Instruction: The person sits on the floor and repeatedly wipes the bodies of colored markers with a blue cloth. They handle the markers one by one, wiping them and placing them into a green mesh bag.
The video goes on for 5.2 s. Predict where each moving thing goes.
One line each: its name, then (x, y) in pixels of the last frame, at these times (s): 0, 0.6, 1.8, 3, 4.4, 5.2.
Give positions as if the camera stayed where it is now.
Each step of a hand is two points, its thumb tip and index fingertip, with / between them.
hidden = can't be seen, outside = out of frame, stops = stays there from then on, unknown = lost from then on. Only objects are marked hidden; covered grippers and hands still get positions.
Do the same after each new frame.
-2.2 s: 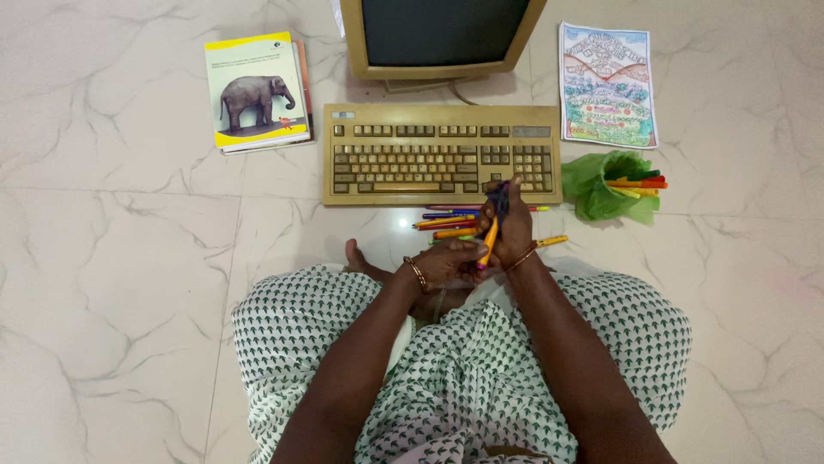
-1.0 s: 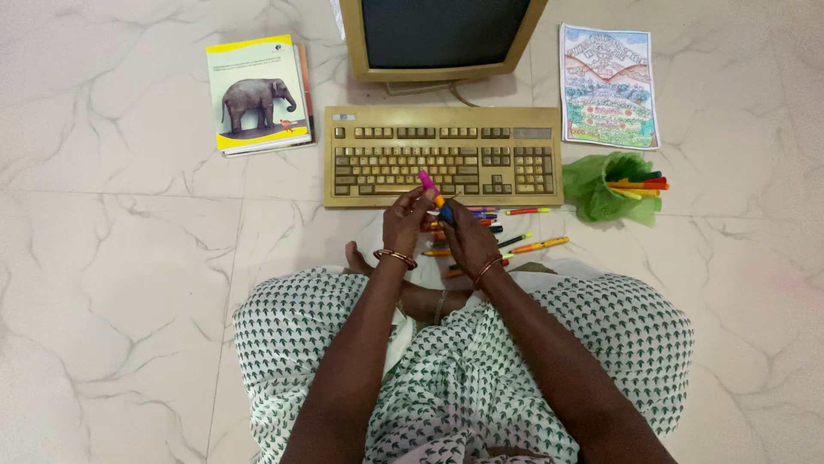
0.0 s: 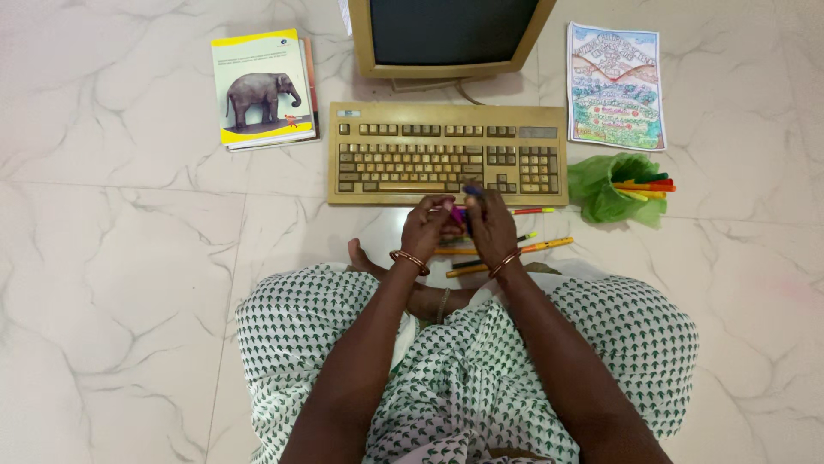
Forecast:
blue cloth: (474, 195) (450, 219) (704, 163) hidden (490, 211) (494, 197)
orange marker with magenta cap: (458, 215) (445, 209) (667, 180) (643, 191) stops
yellow-orange marker with orange cap: (546, 245) (546, 245) (546, 245) (525, 242) (473, 200) (481, 224)
left hand: (450, 203)/(454, 199) (429, 197)/(432, 194) (456, 222)/(454, 234) (457, 254)/(446, 256) (468, 236)/(475, 248) (475, 244)/(475, 262)
right hand: (472, 199)/(470, 185) (447, 231)/(446, 196) (687, 163)/(702, 165) (535, 234)/(539, 228) (487, 195)/(483, 197) (485, 198)/(484, 187)

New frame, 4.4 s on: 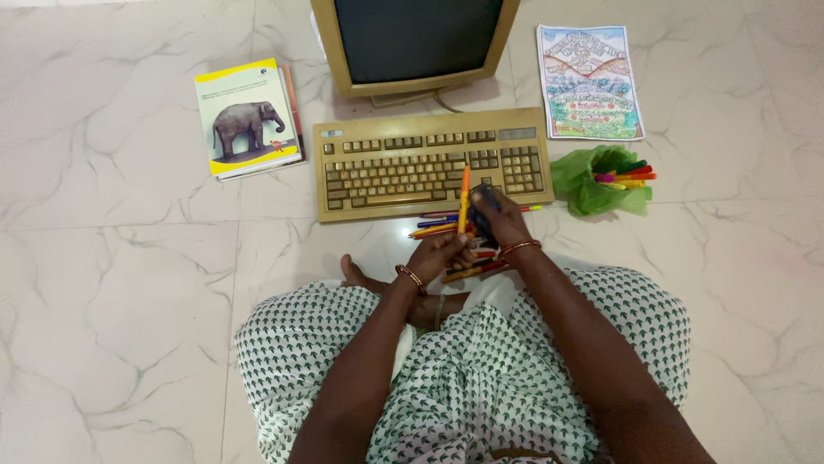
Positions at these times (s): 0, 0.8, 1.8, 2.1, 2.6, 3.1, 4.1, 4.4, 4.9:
blue cloth: (482, 210) (484, 197) (497, 208) (466, 210) (526, 184) (461, 213) (472, 209) (487, 201) (495, 201)
yellow-orange marker with orange cap: (463, 201) (474, 224) (487, 209) (468, 200) (497, 222) (464, 198) (473, 200) (481, 210) (483, 215)
left hand: (462, 236)/(471, 248) (470, 243)/(472, 261) (464, 236)/(473, 255) (459, 232)/(469, 249) (474, 246)/(480, 267) (457, 237)/(467, 243) stops
right hand: (477, 195)/(474, 198) (475, 199)/(474, 188) (519, 177)/(497, 179) (463, 211)/(457, 203) (528, 172)/(524, 168) (454, 214)/(451, 207) (457, 205)/(459, 206) (477, 190)/(475, 200) (486, 185)/(480, 197)

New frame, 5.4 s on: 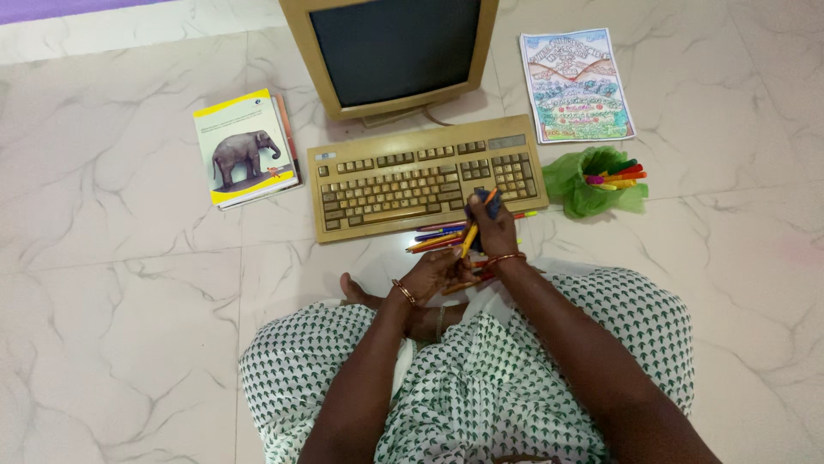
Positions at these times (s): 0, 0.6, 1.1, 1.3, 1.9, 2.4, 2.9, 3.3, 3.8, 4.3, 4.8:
blue cloth: (487, 206) (485, 190) (457, 217) (487, 201) (514, 198) (503, 199) (501, 207) (485, 207) (496, 195) (526, 180) (680, 147)
yellow-orange marker with orange cap: (475, 226) (471, 226) (449, 242) (470, 256) (487, 254) (483, 252) (487, 254) (469, 238) (466, 221) (484, 211) (636, 150)
left hand: (456, 249)/(467, 260) (457, 251)/(458, 257) (420, 223)/(437, 233) (462, 254)/(471, 261) (474, 271)/(475, 279) (473, 266)/(476, 269) (473, 277)/(477, 274) (464, 256)/(466, 253) (454, 250)/(455, 249) (451, 248)/(455, 242) (448, 245)/(449, 243)
right hand: (475, 198)/(472, 207) (479, 199)/(484, 179) (447, 224)/(442, 207) (476, 192)/(470, 209) (508, 177)/(500, 199) (495, 186)/(489, 204) (488, 188)/(492, 209) (472, 196)/(464, 207) (477, 194)/(484, 187) (507, 184)/(512, 183) (663, 139)/(675, 149)

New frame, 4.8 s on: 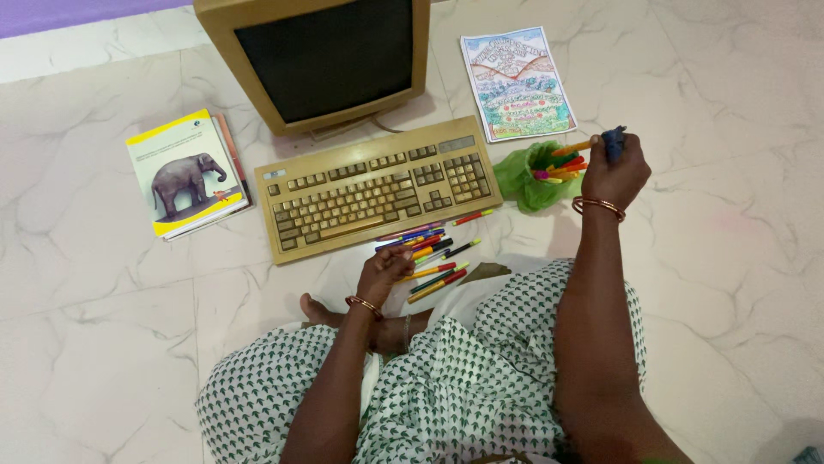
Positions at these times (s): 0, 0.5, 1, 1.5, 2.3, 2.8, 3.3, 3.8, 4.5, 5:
blue cloth: (613, 143) (595, 149) (486, 197) (457, 214) (458, 210) (470, 199) (453, 216) (442, 229) (430, 237) (441, 228)
yellow-orange marker with orange cap: (574, 148) (563, 166) (561, 165) (561, 165) (561, 165) (561, 165) hidden hidden hidden hidden
green marker with pale yellow cap: (436, 278) (436, 278) (436, 278) (436, 278) (426, 272) (408, 247) (424, 243) (424, 238) (421, 235) (427, 244)
left hand: (407, 254)/(409, 251) (396, 248)/(396, 246) (398, 263)/(392, 260) (413, 299)/(405, 287) (410, 285)/(400, 281) (394, 271)/(383, 272) (416, 275)/(410, 265) (414, 269)/(420, 265) (411, 272)/(415, 265) (425, 281)/(422, 276)
right hand: (597, 136)/(609, 145) (579, 148)/(588, 143) (474, 207)/(481, 201) (447, 228)/(455, 214) (447, 223)/(454, 209) (465, 183)/(461, 192) (436, 208)/(433, 205) (428, 206)/(426, 223) (418, 217)/(418, 233) (427, 211)/(428, 226)

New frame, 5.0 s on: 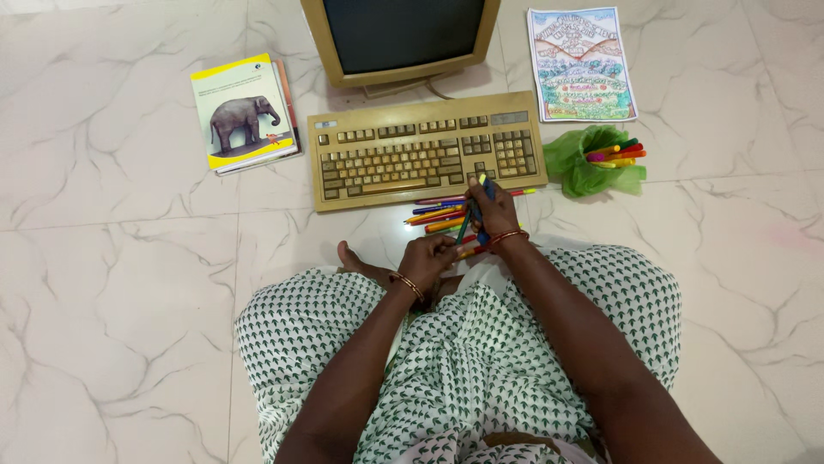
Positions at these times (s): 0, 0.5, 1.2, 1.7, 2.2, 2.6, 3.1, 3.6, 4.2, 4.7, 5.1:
blue cloth: (484, 198) (509, 190) (476, 219) (470, 226) (461, 203) (433, 225) (446, 222) (469, 196) (431, 225) (437, 230) (455, 229)
green marker with pale yellow cap: (470, 210) (469, 206) (475, 218) (472, 214) (458, 205) (429, 221) (419, 217) (444, 237) (425, 226) (427, 227) (431, 221)
left hand: (461, 249)/(457, 245) (460, 246)/(463, 253) (466, 255)/(467, 265) (466, 252)/(466, 263) (441, 229)/(440, 236) (426, 213)/(425, 223) (384, 195)/(395, 196) (416, 207)/(426, 211) (413, 215)/(423, 214) (420, 215)/(424, 224) (403, 206)/(408, 212)
right hand: (473, 179)/(471, 195) (515, 165)/(518, 160) (483, 173)/(473, 193) (471, 181)/(466, 210) (443, 201)/(451, 217) (421, 232)/(433, 228) (432, 227)/(450, 230) (472, 196)/(481, 167) (422, 232)/(422, 218) (425, 231)/(434, 218) (441, 231)/(448, 221)

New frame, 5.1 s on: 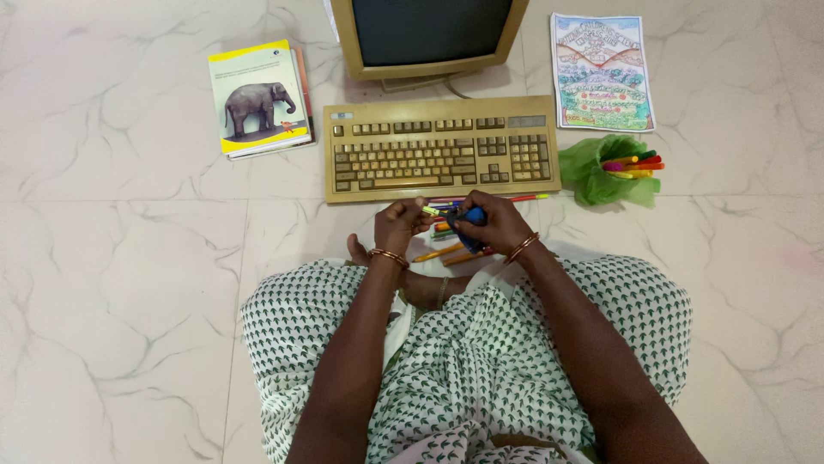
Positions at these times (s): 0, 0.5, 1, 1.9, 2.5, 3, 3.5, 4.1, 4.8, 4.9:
blue cloth: (471, 226) (470, 230) (464, 232) (475, 225) (481, 220) (694, 152) (653, 156) hidden hidden hidden
green marker with pale yellow cap: (445, 215) (450, 215) (443, 226) (387, 202) (449, 224) (665, 138) hidden hidden hidden hidden
red marker with pale yellow cap: (527, 197) (527, 197) (527, 197) (527, 197) (527, 197) (527, 197) (527, 197) (513, 196) stops
left hand: (419, 198)/(423, 205) (430, 204)/(434, 206) (437, 209)/(437, 212) (376, 182)/(390, 180) (452, 214)/(452, 235) (452, 222)/(459, 229) (445, 219)/(451, 226) stops
right hand: (456, 227)/(465, 217) (460, 225)/(466, 217) (451, 229)/(458, 218) (462, 223)/(464, 209) (465, 200)/(463, 200) (702, 121)/(712, 127) (654, 136)/(665, 134) (521, 205)/(511, 196) (519, 223)/(516, 207) (508, 212)/(508, 204)

